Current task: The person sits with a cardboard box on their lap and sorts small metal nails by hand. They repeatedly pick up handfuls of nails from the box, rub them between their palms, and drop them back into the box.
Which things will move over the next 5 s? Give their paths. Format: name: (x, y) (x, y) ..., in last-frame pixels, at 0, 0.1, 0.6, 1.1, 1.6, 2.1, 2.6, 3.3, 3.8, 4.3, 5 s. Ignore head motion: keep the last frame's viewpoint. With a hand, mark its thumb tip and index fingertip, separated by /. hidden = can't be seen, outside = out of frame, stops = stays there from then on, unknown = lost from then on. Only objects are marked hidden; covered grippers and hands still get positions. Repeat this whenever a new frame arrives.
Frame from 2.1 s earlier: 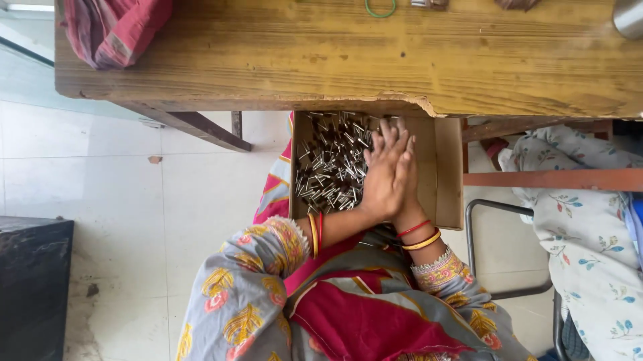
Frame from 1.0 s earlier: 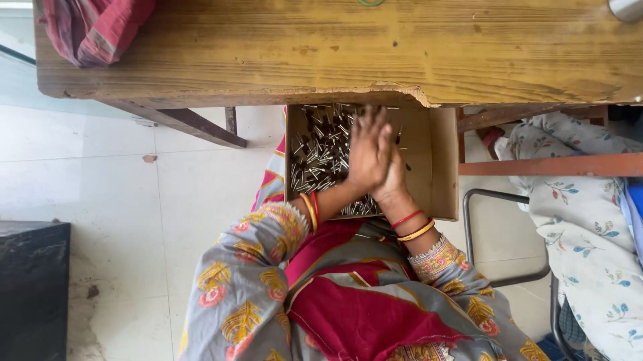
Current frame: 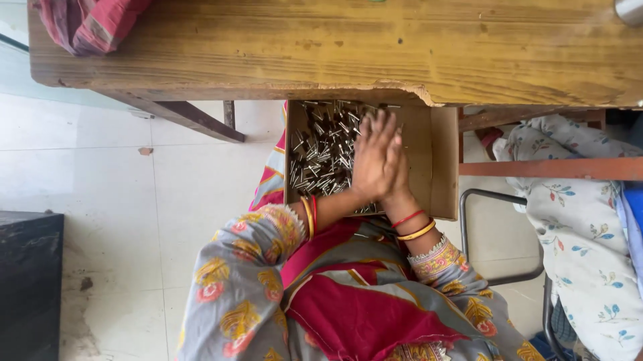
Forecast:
handful of metal nails with brown tips: (382, 155) (376, 166) (375, 167) (373, 161) (379, 159) (378, 158) hidden hidden hidden hidden hidden
left hand: (399, 149)/(395, 120) (380, 124)/(369, 108) (382, 132)/(375, 108) (391, 137)/(382, 110) (400, 147)/(395, 120) (406, 154)/(401, 122) (336, 115)/(350, 116) (364, 256)/(370, 251) (365, 251)/(367, 245) (367, 206)/(380, 180) (361, 195)/(371, 174)
right hand: (400, 137)/(380, 114) (387, 140)/(366, 126) (386, 141)/(368, 125) (388, 137)/(366, 124) (398, 137)/(387, 110) (404, 132)/(378, 110) (414, 161)/(409, 139) (398, 255)/(398, 240) (406, 211)/(417, 177) (425, 104)/(428, 73) outside

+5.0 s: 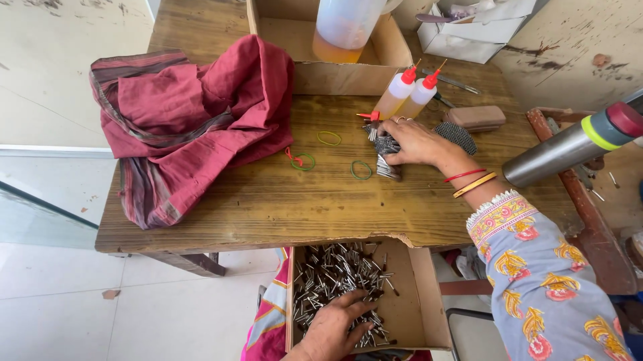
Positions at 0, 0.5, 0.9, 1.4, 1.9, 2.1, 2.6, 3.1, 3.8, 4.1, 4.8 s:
bundle of metal nails with brown tips: (387, 143) (401, 135) (401, 156) (401, 290) (396, 320) (391, 307) (395, 304) (384, 299) (379, 295) (381, 292) (390, 302)
left hand: (369, 328)/(375, 305) (373, 192)/(375, 163) (411, 153)/(405, 134) (396, 265)/(399, 245) (402, 312)/(398, 279) (401, 310)/(389, 266) (404, 299)/(396, 280) (383, 273)/(379, 252) (377, 265)/(368, 245) (389, 277)/(382, 253) (393, 272)/(391, 254)
right hand: (388, 159)/(383, 133) (397, 150)/(397, 133) (394, 169)/(391, 157) (400, 324)/(390, 261) (394, 343)/(392, 298) (386, 340)/(400, 281) (428, 288)/(416, 251) (399, 275)/(380, 255) (390, 275)/(368, 257) (397, 266)/(382, 245) (406, 270)/(389, 250)

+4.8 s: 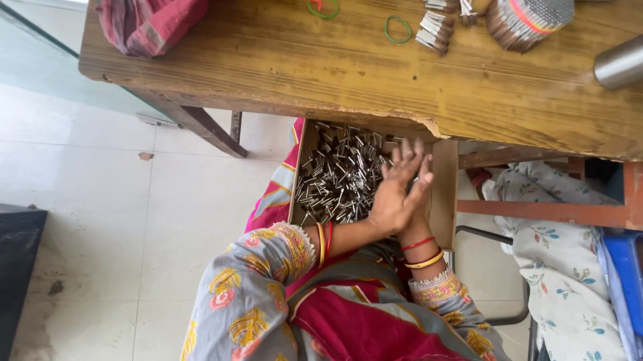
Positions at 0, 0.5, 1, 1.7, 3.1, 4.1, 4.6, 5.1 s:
bundle of metal nails with brown tips: (404, 189) (396, 188) (392, 183) (387, 182) (393, 172) (392, 174) (390, 171) (394, 180)
left hand: (416, 156)/(419, 139) (402, 146)/(397, 127) (405, 161)/(405, 140) (394, 149)/(388, 128) (414, 160)/(410, 135) (412, 164)/(408, 141) (412, 164)/(408, 139) (399, 139)/(393, 120)
right hand: (432, 161)/(419, 138) (421, 163)/(405, 141) (418, 156)/(404, 134) (405, 159)/(386, 140) (411, 152)/(388, 135) (414, 157)/(397, 134) (415, 155)/(401, 130) (423, 157)/(411, 131)

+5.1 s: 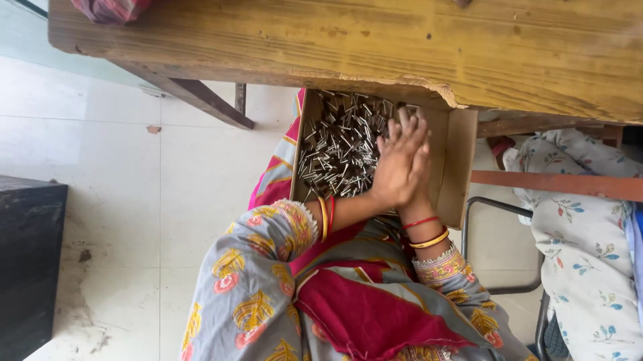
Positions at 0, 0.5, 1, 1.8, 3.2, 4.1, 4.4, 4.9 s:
bundle of metal nails with brown tips: (400, 164) (400, 165) (395, 168) (394, 165) (388, 154) hidden hidden hidden
left hand: (406, 120)/(401, 99) (423, 142)/(418, 111) (415, 140)/(413, 110) (415, 144)/(407, 109) (372, 113)/(377, 113) (365, 135)/(367, 134) (384, 148)/(372, 146) (350, 135)/(355, 127)
right hand: (431, 141)/(419, 112) (435, 143)/(420, 111) (430, 141)/(412, 114) (420, 137)/(401, 113) (410, 144)/(390, 126) (447, 167)/(451, 147) (469, 139)/(475, 116) (393, 163)/(388, 159)

